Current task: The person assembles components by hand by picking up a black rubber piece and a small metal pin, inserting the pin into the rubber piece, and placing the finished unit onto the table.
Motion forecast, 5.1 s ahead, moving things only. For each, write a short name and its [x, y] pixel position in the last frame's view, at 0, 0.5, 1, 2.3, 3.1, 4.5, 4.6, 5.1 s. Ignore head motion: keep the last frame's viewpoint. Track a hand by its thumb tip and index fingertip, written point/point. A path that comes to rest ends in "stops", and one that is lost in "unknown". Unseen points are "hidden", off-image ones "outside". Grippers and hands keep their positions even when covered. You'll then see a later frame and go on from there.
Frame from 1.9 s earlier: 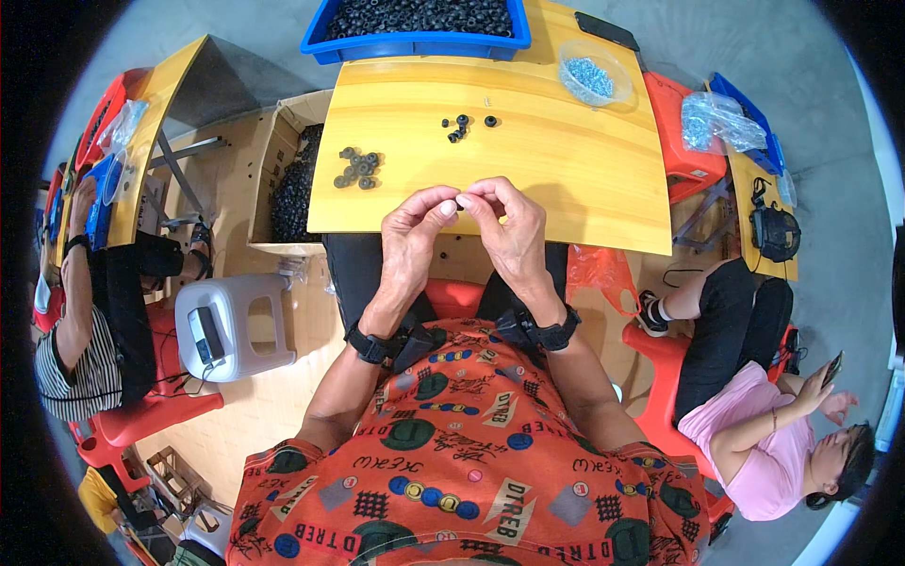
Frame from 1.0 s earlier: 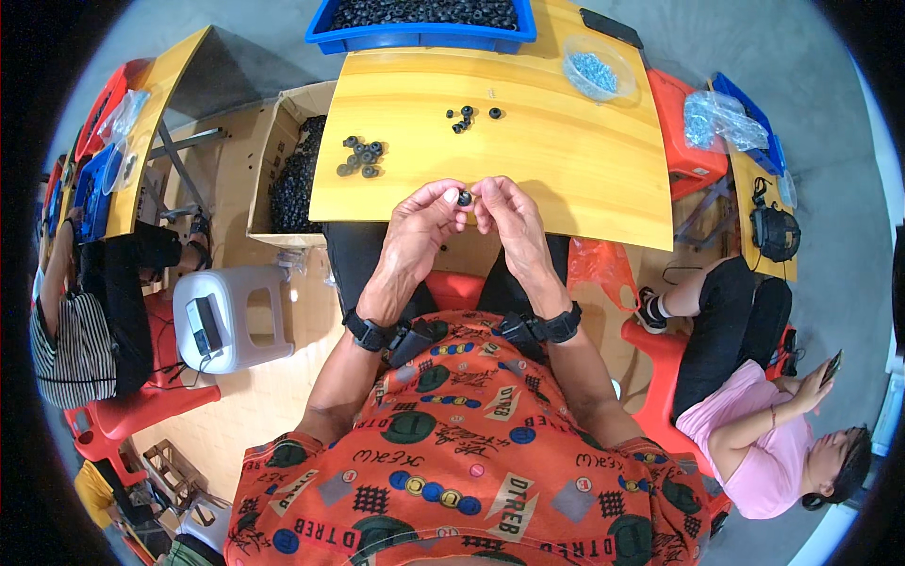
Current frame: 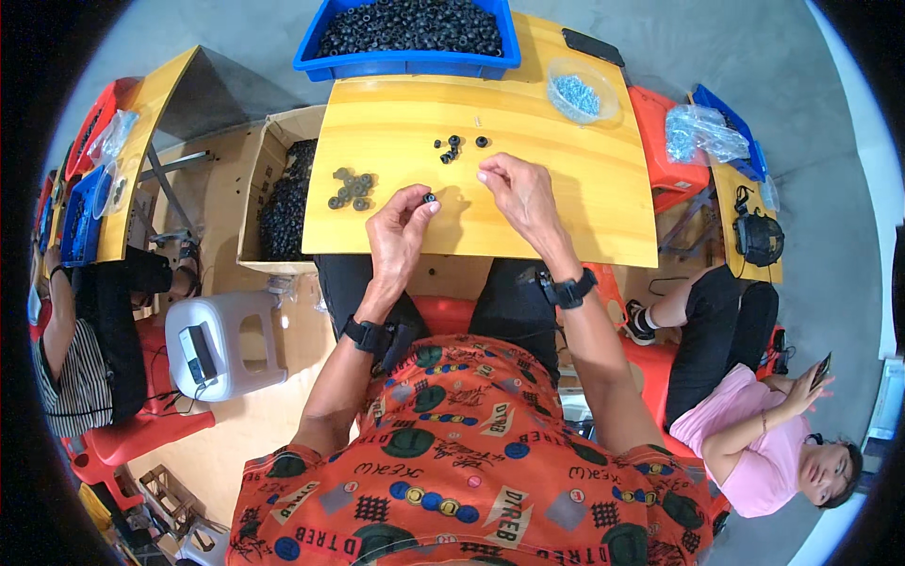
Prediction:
black rubber ring piece: [428, 198] [430, 198] [429, 198] [450, 219] [449, 227] [453, 264] stops
small black plug insert: hidden hidden hidden [465, 218] [457, 226] [462, 264] [460, 263] [454, 263]
left hand: [433, 209]/[428, 196] [432, 209]/[424, 197] [431, 209]/[423, 197] [450, 235]/[446, 212] [447, 238]/[449, 219] [453, 274]/[460, 250] [454, 277]/[461, 254] [444, 273]/[446, 251]
right hand: [484, 177]/[486, 174] [497, 121]/[498, 117] [464, 153]/[458, 145] [473, 223]/[464, 217] [463, 230]/[457, 224] [463, 272]/[454, 231] [464, 271]/[455, 235] [463, 268]/[459, 260]

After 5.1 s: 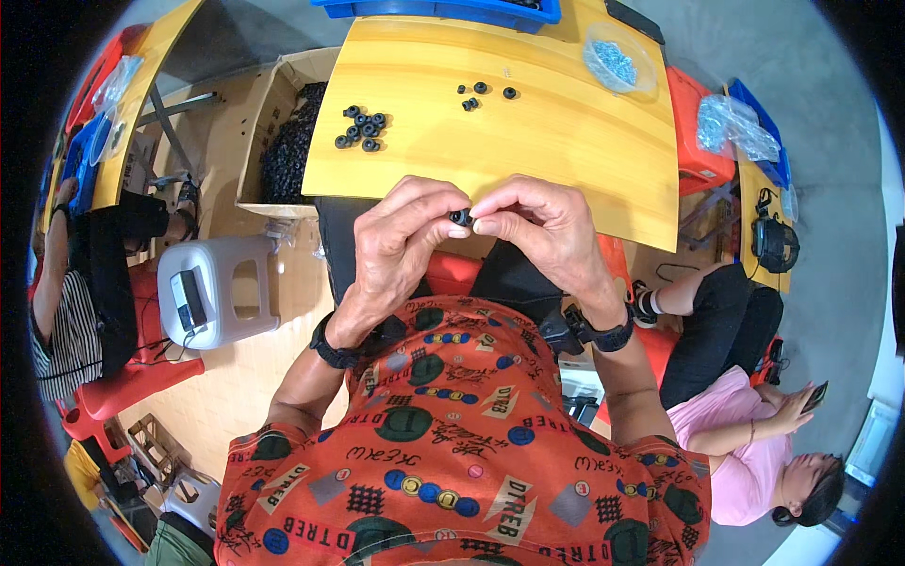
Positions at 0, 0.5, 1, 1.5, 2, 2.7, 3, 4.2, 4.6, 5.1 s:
black rubber ring piece: [460, 216] [453, 229] [454, 242] [450, 237] [450, 233] [428, 229] [424, 226] [434, 228] [436, 230] [439, 237]
small black plug insert: [468, 218] [462, 230] [461, 242] hidden hidden hidden [435, 226] hidden hidden hidden
left hand: [456, 228]/[461, 204] [454, 242]/[458, 218] [463, 258]/[464, 229] [452, 246]/[457, 222] [452, 250]/[464, 220] [430, 243]/[433, 215] [427, 240]/[425, 212] [436, 245]/[438, 218] [439, 242]/[441, 218] [446, 254]/[447, 222]
right hand: [478, 224]/[474, 215] [467, 233]/[460, 194] [465, 248]/[461, 207] [460, 237]/[456, 208] [464, 237]/[458, 197] [446, 237]/[441, 210] [443, 234]/[441, 225] [450, 233]/[446, 229] [446, 234]/[444, 230] [453, 240]/[449, 206]

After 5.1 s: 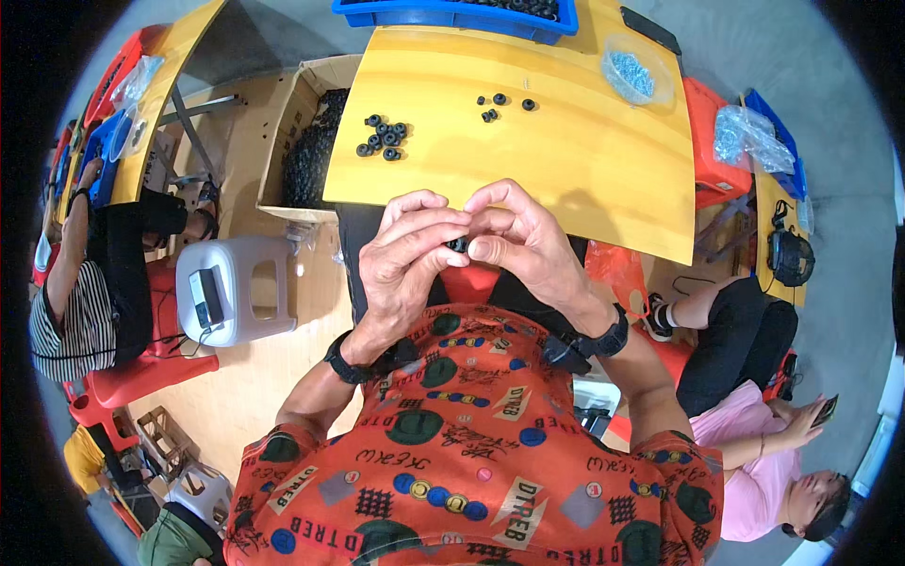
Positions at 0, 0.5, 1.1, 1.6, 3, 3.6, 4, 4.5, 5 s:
black rubber ring piece: [457, 245] [458, 255] [355, 134] hidden hidden hidden hidden hidden hidden
black rubber ring piece: [499, 99] [499, 99] [499, 99] [499, 99] hidden [499, 97] [478, 111] [445, 133] [482, 138]
small metal pin: [526, 83] [526, 83] [526, 83] hidden hidden hidden hidden hidden [520, 151]
left hand: [464, 262]/[465, 230] [465, 266]/[467, 243] [359, 147]/[354, 130] [416, 145]/[411, 125] [515, 136]/[517, 98] [496, 107]/[491, 90] [453, 95]/[456, 86] [436, 141]/[441, 126] [465, 155]/[472, 126]
right hand: [470, 248]/[467, 215] [462, 252]/[463, 231] [504, 208]/[498, 202] [517, 203]/[513, 197] [548, 190]/[549, 186] [537, 171]/[541, 165] [541, 130]/[544, 128] [528, 89]/[528, 83] [530, 159]/[526, 143]

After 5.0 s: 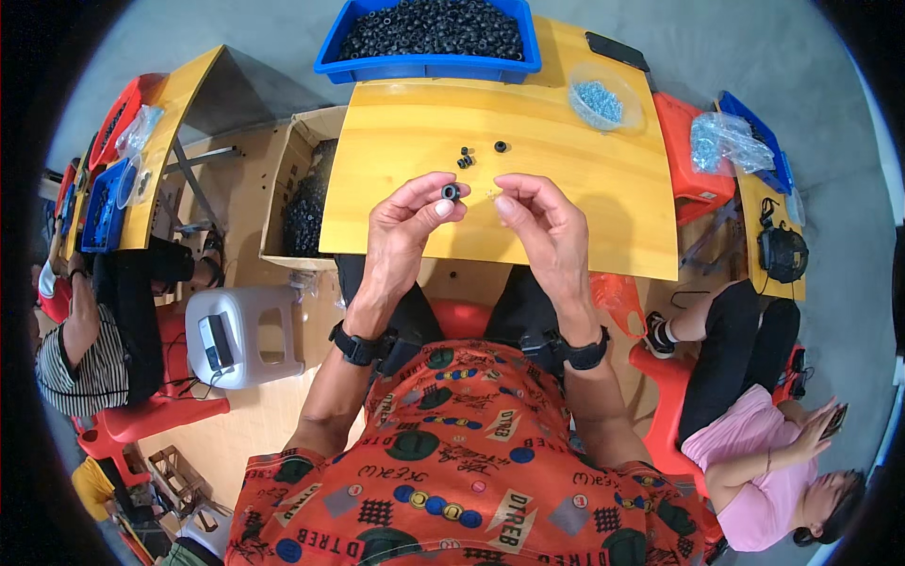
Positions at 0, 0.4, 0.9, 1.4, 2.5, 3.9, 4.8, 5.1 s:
black rubber ring piece: [450, 192] [455, 204] [466, 224] [463, 240] [423, 210] [460, 228] [456, 235] [459, 239]
small metal pin: [493, 195] [484, 208] [476, 221] hidden hidden hidden hidden hidden
small black plug insert: [468, 160] [468, 160] [468, 160] [468, 160] [480, 176] [471, 227] [465, 235] [470, 238]
left hand: [442, 205]/[446, 177] [435, 210]/[458, 192] [455, 232]/[463, 207] [461, 252]/[470, 231] [426, 223]/[425, 207] [460, 242]/[459, 219] [457, 246]/[458, 225] [457, 251]/[461, 229]
right hand: [498, 205]/[495, 189] [498, 223]/[494, 210] [481, 228]/[480, 219] [471, 233]/[477, 230] [486, 183]/[483, 176] [478, 235]/[478, 226] [475, 242]/[472, 230] [478, 242]/[475, 235]

